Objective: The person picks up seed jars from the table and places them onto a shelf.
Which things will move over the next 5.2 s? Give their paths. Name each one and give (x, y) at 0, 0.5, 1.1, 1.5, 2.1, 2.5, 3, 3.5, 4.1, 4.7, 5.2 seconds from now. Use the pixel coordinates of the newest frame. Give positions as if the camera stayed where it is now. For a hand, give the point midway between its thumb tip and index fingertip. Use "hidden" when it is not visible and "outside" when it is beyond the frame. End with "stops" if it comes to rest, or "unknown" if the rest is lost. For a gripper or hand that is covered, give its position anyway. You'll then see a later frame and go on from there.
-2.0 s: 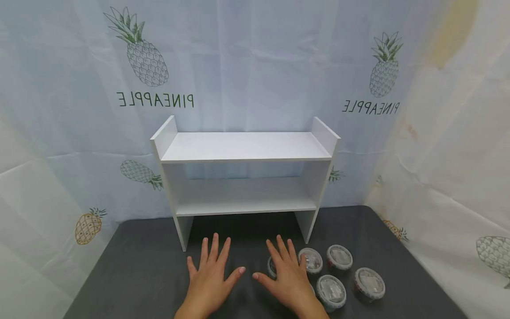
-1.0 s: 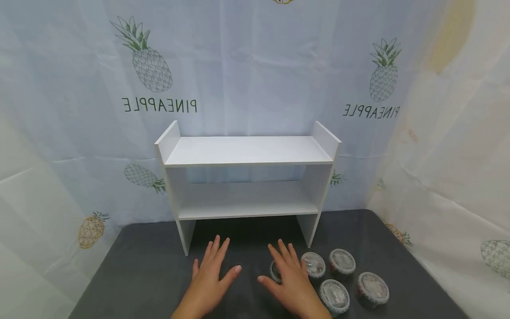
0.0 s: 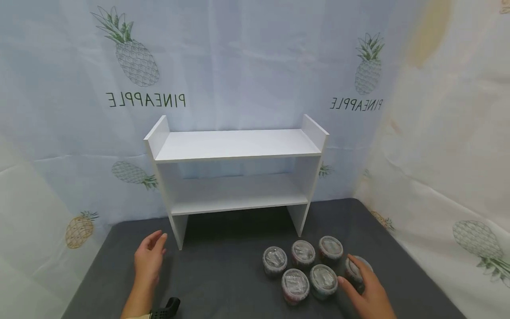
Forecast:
clear lidded seed jar with red label: (357, 269) (357, 269) (357, 271) (357, 270) (357, 270) (357, 270) (358, 270) (361, 266) (364, 262) (323, 221) (295, 193)
left hand: (157, 235) (159, 231) (172, 233) (176, 239) stops
right hand: (345, 269) (365, 274) (374, 272) unknown

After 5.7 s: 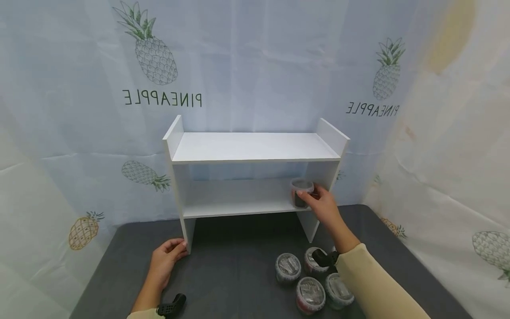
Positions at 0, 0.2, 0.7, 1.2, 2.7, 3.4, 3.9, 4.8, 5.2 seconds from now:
right hand: (305, 187) (302, 186) (299, 185) (299, 184) (298, 186) (302, 188) (336, 221) (351, 258) (351, 259)

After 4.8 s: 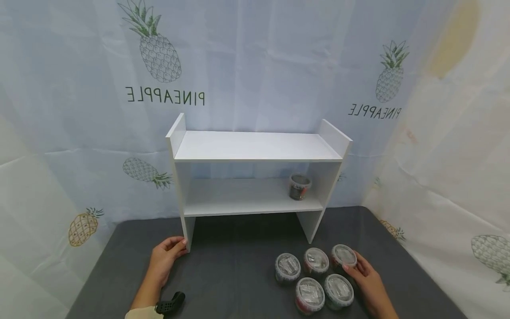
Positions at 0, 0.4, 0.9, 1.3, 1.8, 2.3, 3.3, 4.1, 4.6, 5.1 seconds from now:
clear lidded seed jar with red label: (343, 258) (343, 258) (342, 259) (343, 259) (342, 259) (342, 259) (344, 260) (345, 260) (347, 261) (349, 247)
right hand: (350, 259) (350, 260) (351, 261) (351, 261) (349, 261) (349, 260) (348, 261) (351, 262) (353, 263) (357, 246)

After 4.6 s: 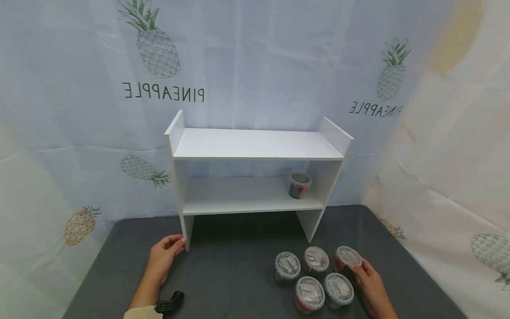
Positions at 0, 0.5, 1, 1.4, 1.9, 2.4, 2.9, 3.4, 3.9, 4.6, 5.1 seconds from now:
clear lidded seed jar with red label: (347, 260) (350, 246) (315, 223) (287, 202) (259, 197) (255, 190) (253, 189) stops
right hand: (353, 262) (358, 245) (321, 220) (290, 201) (261, 191) (255, 185) (252, 186) (251, 186) (250, 185) (258, 187) (295, 223)

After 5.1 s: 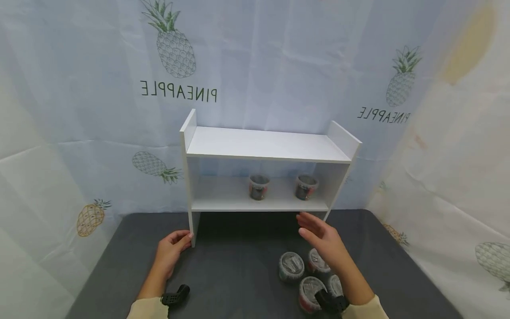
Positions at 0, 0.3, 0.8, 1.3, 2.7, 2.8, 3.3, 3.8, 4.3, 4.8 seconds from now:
right hand: (302, 223) (334, 248) (334, 276) (333, 279) (332, 277) (332, 277) (332, 286) stops

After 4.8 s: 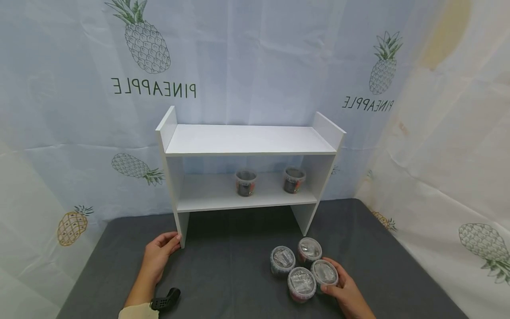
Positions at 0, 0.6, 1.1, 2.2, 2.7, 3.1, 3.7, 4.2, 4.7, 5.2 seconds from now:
clear lidded seed jar with green label: (324, 275) (324, 274) (325, 273) (294, 232) (219, 210) (196, 194) (191, 187) stops
right hand: (323, 274) (323, 271) (326, 271) (297, 228) (221, 206) (196, 188) (190, 180) (191, 179) (194, 182) (208, 203)

